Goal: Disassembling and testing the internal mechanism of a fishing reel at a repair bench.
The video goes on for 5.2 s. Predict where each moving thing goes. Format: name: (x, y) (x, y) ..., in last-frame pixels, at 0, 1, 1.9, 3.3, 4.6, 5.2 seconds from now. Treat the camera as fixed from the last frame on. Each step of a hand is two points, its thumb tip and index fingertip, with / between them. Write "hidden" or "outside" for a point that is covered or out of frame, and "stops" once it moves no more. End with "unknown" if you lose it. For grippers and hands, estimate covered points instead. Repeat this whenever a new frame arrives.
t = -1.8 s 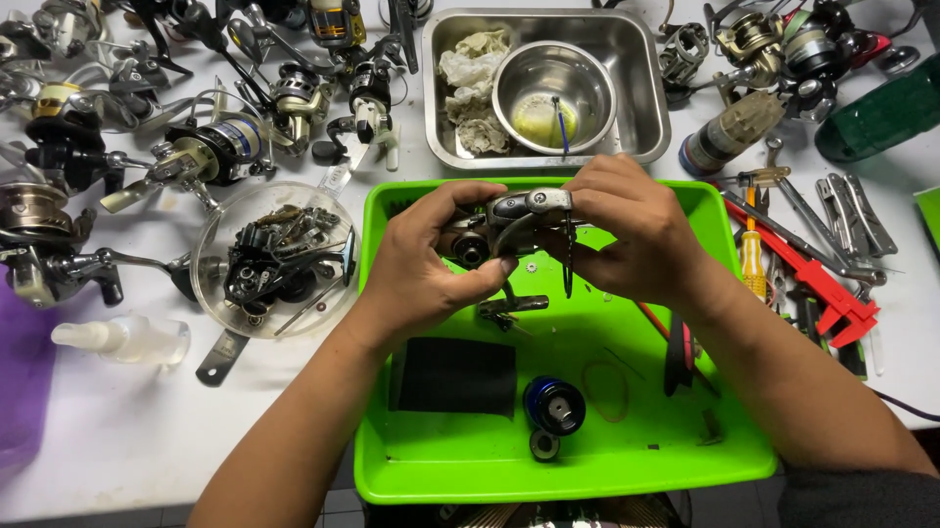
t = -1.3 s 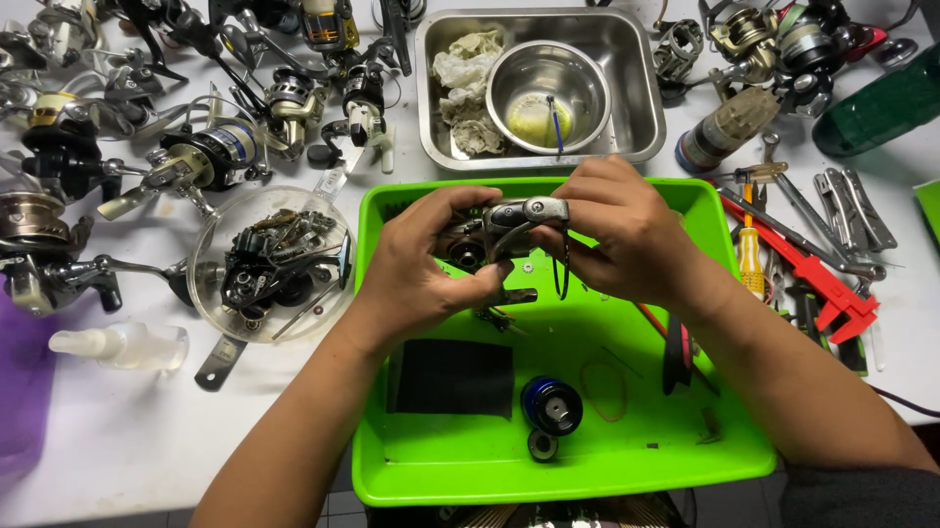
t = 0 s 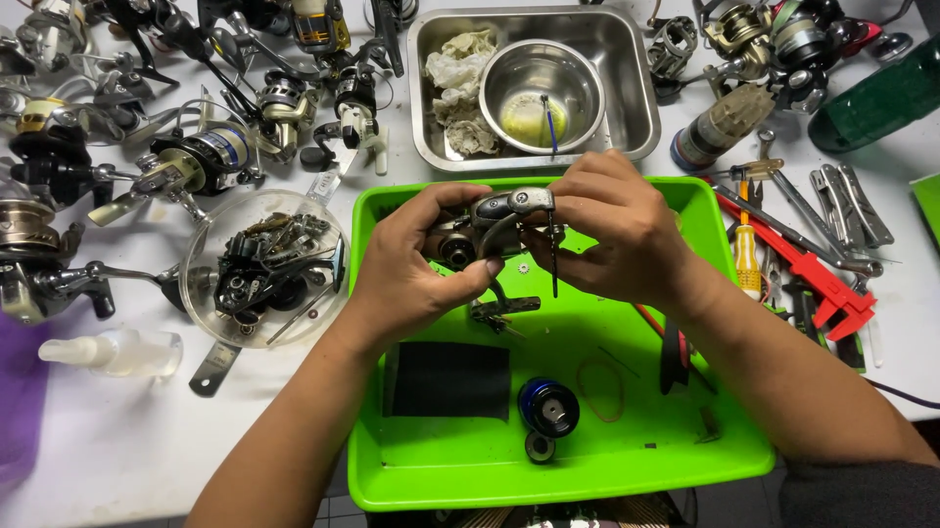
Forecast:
silver spinning fishing reel without spool: (492, 230) (494, 234) (494, 235) (493, 233) (459, 238) (434, 226)
left hand: (492, 265)/(486, 199) (492, 264)/(488, 199) (493, 266)/(490, 199) (496, 266)/(484, 190) (396, 177)/(424, 194) (344, 176)/(385, 192)
right hand: (523, 234)/(543, 218) (525, 235)/(542, 223) (525, 232)/(542, 218) (523, 232)/(536, 222) (530, 207)/(523, 171) (539, 212)/(529, 186)

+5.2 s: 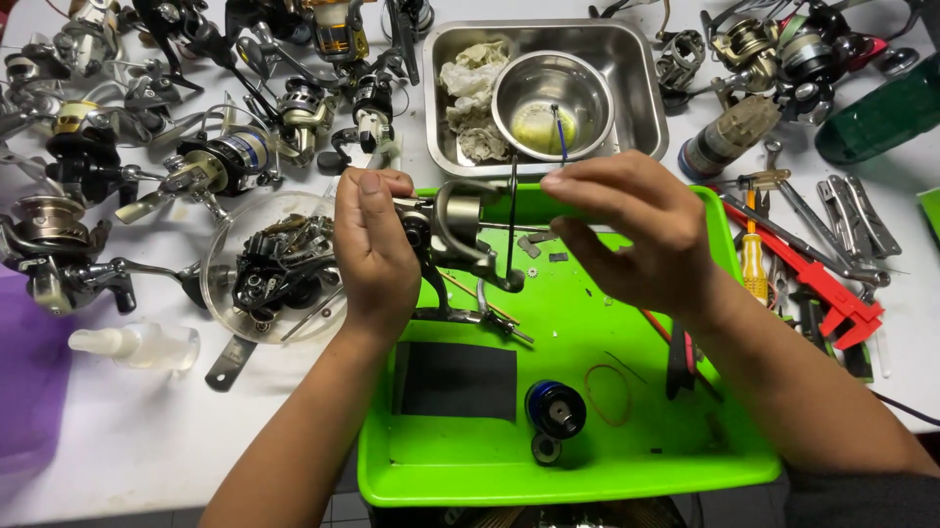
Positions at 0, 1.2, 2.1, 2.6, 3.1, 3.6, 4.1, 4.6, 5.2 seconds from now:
silver spinning fishing reel without spool: (448, 229) (454, 233) (454, 233) (448, 230) (446, 227) (469, 222) (481, 221) stops
left hand: (364, 179)/(402, 196) (373, 181)/(410, 199) (375, 188)/(408, 200) (372, 183)/(405, 195) (372, 182)/(405, 192) (444, 209)/(427, 195) (486, 238)/(442, 203) stops
right hand: (550, 217)/(541, 192) (541, 279)/(516, 245) (523, 263)/(502, 188) (530, 242)/(523, 193) (540, 253)/(528, 229) (517, 238)/(529, 214) (522, 227)/(533, 210) stops

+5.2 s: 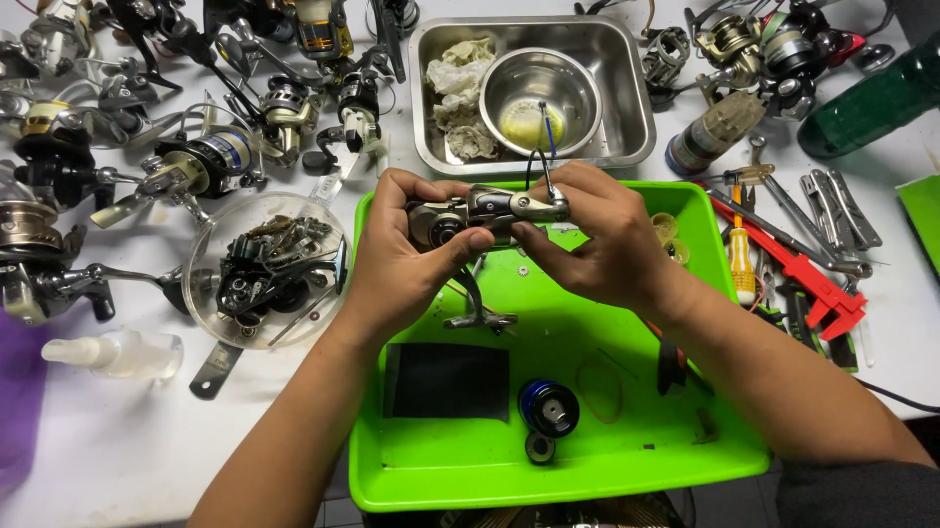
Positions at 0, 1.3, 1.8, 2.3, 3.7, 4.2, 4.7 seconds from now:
left hand: (482, 237)/(437, 201) (472, 232)/(426, 185) stops
right hand: (520, 223)/(532, 204) (531, 216)/(525, 213) (516, 222)/(528, 213) (515, 223)/(525, 217) (512, 221)/(519, 213) (516, 217)/(522, 218) (516, 216)/(519, 221)

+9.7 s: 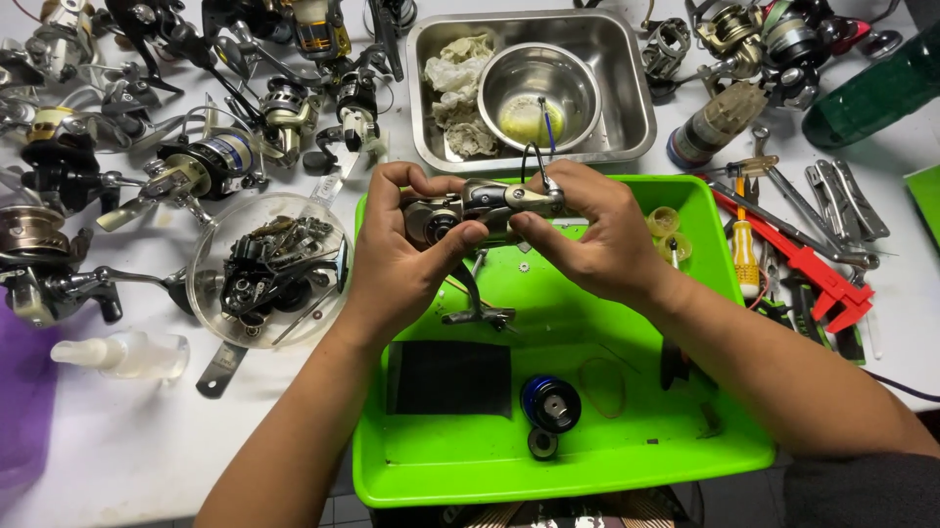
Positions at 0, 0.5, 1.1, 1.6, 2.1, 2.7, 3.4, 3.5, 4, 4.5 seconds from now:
silver spinning fishing reel without spool: (473, 213) (477, 217) (462, 224) (452, 214) (454, 218) (451, 219) (449, 222) (448, 219) (464, 218) (473, 219)
left hand: (472, 227)/(418, 190) (483, 231)/(431, 193) (449, 204)/(433, 195) (422, 189)/(417, 187) (420, 190)/(417, 189) (416, 191)/(412, 191) (416, 195)/(412, 196) (415, 194)/(411, 195) (453, 215)/(425, 193) (478, 232)/(435, 198)
right hand: (523, 214)/(519, 209) (517, 219)/(524, 207) (542, 193)/(534, 172) (576, 171)/(550, 131) (528, 230)/(515, 170) (531, 275)/(509, 195) (550, 285)/(530, 212) (540, 261)/(539, 208) (504, 234)/(506, 212) (510, 217)/(518, 205)

